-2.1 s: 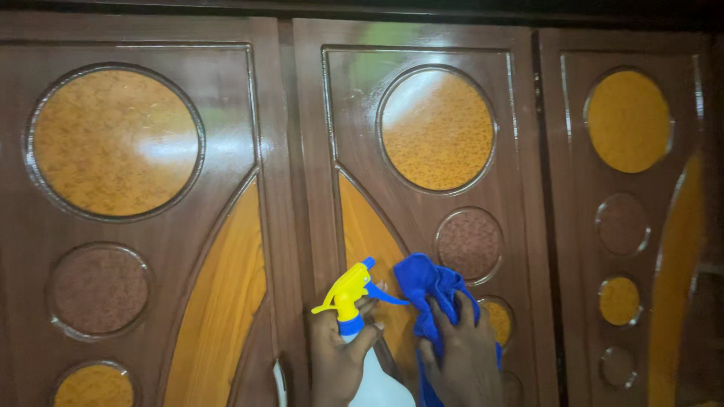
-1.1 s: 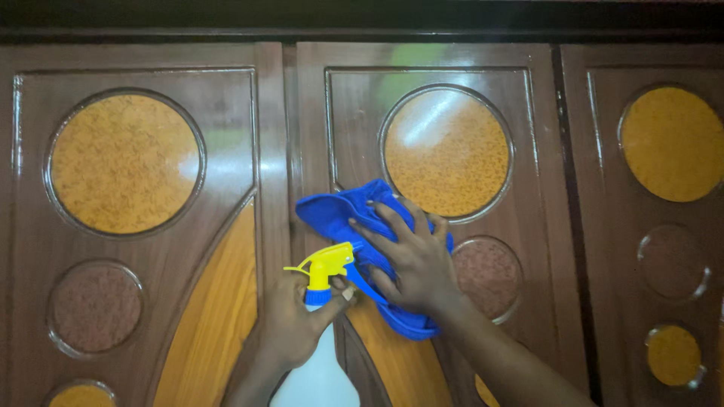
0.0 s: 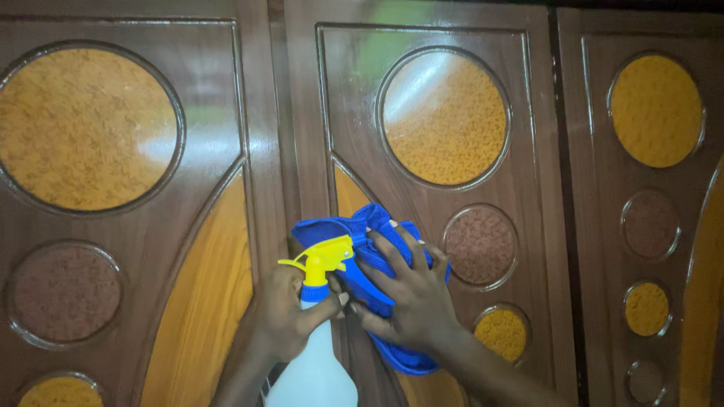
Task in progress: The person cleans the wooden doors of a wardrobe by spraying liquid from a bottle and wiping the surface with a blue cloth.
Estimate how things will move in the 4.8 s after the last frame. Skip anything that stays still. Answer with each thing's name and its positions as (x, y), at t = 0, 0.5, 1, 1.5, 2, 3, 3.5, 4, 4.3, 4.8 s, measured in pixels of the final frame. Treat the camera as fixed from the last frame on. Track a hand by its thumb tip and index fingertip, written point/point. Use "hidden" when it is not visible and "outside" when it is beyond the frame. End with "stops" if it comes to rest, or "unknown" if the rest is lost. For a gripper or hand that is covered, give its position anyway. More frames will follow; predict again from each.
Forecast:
white spray bottle with yellow and blue trigger: (313, 364) (291, 385) (284, 386) (277, 388) (273, 383) (265, 389) (271, 388) (268, 388) (265, 391) (275, 380)
blue cloth: (379, 277) (391, 289) (453, 302) (531, 317) (498, 254) (516, 260) (469, 318) (506, 251) (443, 294) (518, 268)
left hand: (341, 298)/(335, 296) (323, 310)/(319, 301) (314, 317)/(312, 297) (306, 315)/(305, 298) (305, 312)/(308, 281) (299, 316)/(297, 305) (303, 319)/(300, 308) (301, 320)/(300, 308) (296, 320)/(294, 307) (306, 307)/(295, 296)
right hand: (356, 309)/(358, 262) (382, 327)/(359, 273) (458, 342)/(438, 289) (522, 346)/(505, 301) (471, 263)/(469, 223) (486, 273)/(478, 239) (454, 340)/(438, 302) (475, 263)/(469, 228) (430, 312)/(411, 277) (494, 281)/(481, 245)

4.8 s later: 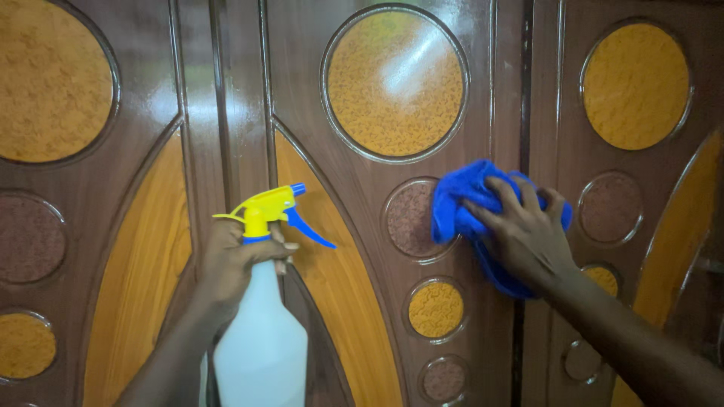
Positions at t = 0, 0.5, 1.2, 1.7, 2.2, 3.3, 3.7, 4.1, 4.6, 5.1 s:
white spray bottle with yellow and blue trigger: (261, 311) (299, 293) (276, 294) (266, 295) (257, 273) (297, 257) (300, 260) (304, 259) (300, 267) (299, 274)
blue cloth: (499, 220) (502, 134) (479, 140) (480, 225) (488, 201) (497, 125) (499, 129) (499, 135) (496, 157) (495, 179)
left hand: (291, 249)/(281, 238) (311, 235)/(306, 228) (279, 237)/(282, 230) (271, 249)/(271, 241) (267, 246)/(266, 234) (314, 193)/(310, 185) (319, 198)/(314, 186) (322, 194)/(316, 181) (320, 201)/(314, 191) (318, 207)/(312, 200)
right hand: (476, 233)/(465, 198) (479, 151)/(501, 88) (453, 155)/(479, 98) (449, 231)/(479, 177) (459, 206)/(491, 153) (476, 142)/(494, 83) (477, 144)/(494, 87) (478, 148)/(496, 91) (475, 170)/(494, 111) (473, 192)/(490, 134)

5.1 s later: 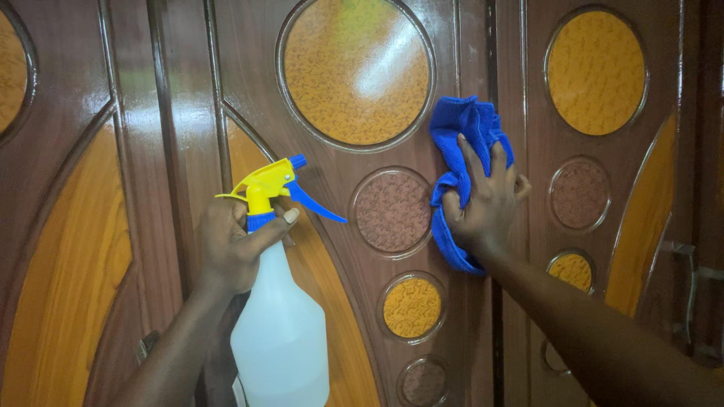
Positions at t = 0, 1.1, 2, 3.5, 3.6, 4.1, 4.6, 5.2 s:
blue cloth: (469, 181) (474, 224) (475, 270) (475, 329) (476, 333) (476, 346) (466, 336) (418, 332)
left hand: (292, 219)/(285, 211) (294, 215)/(288, 209) (297, 213)/(291, 204) (294, 217)/(288, 214) (294, 218)/(288, 217) (289, 217)/(277, 225) (295, 215)/(262, 245) (291, 213)/(261, 242)
right hand: (449, 195)/(463, 137) (451, 239)/(466, 182) (451, 288)/(470, 227) (451, 347)/(473, 291) (451, 350)/(475, 296) (451, 372)/(476, 319) (444, 364)/(458, 313) (398, 347)/(390, 312)

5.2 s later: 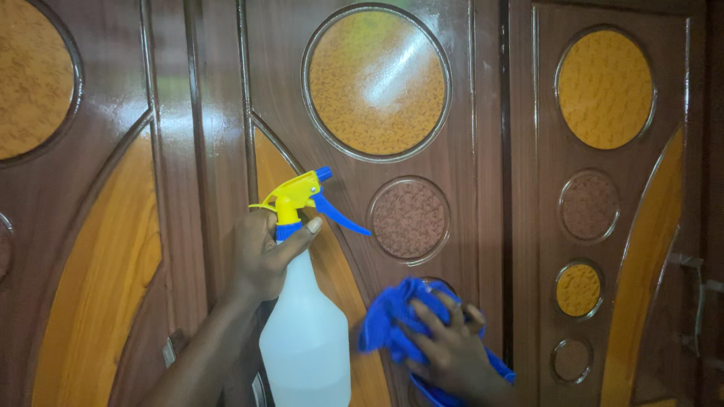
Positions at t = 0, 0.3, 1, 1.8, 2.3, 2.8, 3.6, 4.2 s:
white spray bottle with yellow and blue trigger: (301, 298) (299, 300) (303, 300) (303, 294) (299, 288) (306, 284) (303, 278) (285, 265)
blue cloth: (424, 339) (448, 347) (483, 277) (428, 282) (434, 215) (449, 161) (492, 128) (484, 132)
left hand: (315, 224)/(287, 249) (309, 227)/(287, 250) (312, 228)/(288, 253) (310, 225)/(293, 239) (308, 220)/(301, 226) (315, 219)/(300, 233) (312, 219)/(305, 220) (317, 197)/(306, 206)
right hand: (404, 354)/(398, 319) (436, 377)/(422, 347) (476, 301)/(445, 288) (417, 313)/(384, 290) (417, 245)/(391, 208) (428, 177)/(412, 131) (478, 106)/(507, 77) (459, 120)/(494, 79)

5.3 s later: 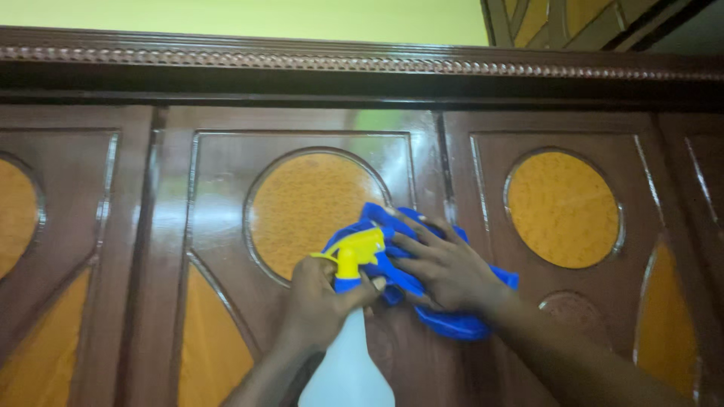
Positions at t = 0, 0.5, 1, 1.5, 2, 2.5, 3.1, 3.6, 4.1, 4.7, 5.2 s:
white spray bottle with yellow and blue trigger: (347, 356) (295, 307) (311, 285) (296, 244) (283, 253) (309, 246) (293, 235) (285, 219) (297, 214) (308, 216) (308, 214)
blue cloth: (413, 266) (355, 196) (480, 163) (500, 129) (495, 139) (450, 133) (430, 139) (434, 130) (440, 125) (417, 137) (408, 152)
left hand: (378, 284)/(371, 286) (330, 234)/(323, 234) (339, 210)/(329, 204) (322, 163)/(320, 155) (310, 172)/(307, 167) (316, 161)/(316, 167) (329, 161)/(334, 143) (309, 139)/(308, 135) (316, 131)/(314, 133) (323, 134)/(322, 140) (325, 131)/(323, 138)
right hand: (404, 292)/(384, 256) (359, 218)/(342, 181) (457, 166)/(458, 125) (463, 129)/(495, 87) (457, 121)/(492, 82) (415, 120)/(440, 77) (395, 128)/(415, 75) (398, 127)/(418, 81) (403, 121)/(423, 79) (385, 137)/(391, 97) (372, 167)/(371, 111)

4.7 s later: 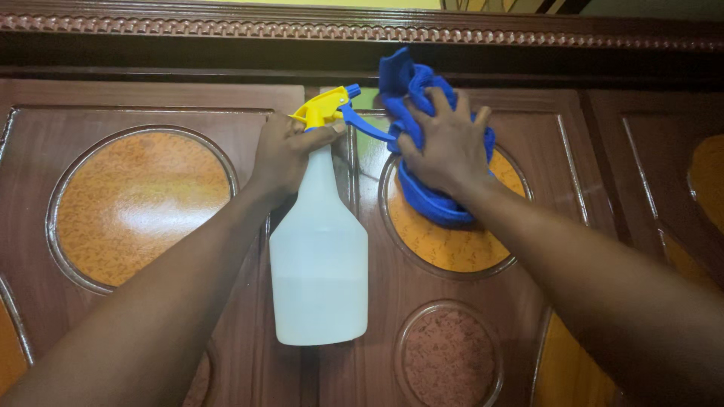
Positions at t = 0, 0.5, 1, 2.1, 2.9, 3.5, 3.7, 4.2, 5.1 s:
white spray bottle with yellow and blue trigger: (319, 218) (319, 215) (314, 211) (321, 208) (319, 216) (318, 208) (316, 211) (312, 208) (282, 202)
blue cloth: (434, 141) (425, 154) (424, 185) (516, 289) (564, 199) (490, 165) (471, 169) (434, 153) (500, 133)
left hand: (337, 133)/(336, 140) (339, 130)/(337, 138) (336, 124)/(328, 134) (335, 123)/(334, 137) (332, 130)/(333, 143) (328, 125)/(328, 144) (327, 127)/(324, 151) (318, 125)/(322, 142) (285, 117)/(289, 119)
right hand: (401, 141)/(407, 102) (387, 170)/(387, 114) (392, 212)/(380, 161) (500, 321)/(475, 279) (532, 205)/(527, 172) (445, 176)/(448, 131) (423, 192)/(427, 134) (398, 155)/(383, 118) (470, 120)/(474, 86)

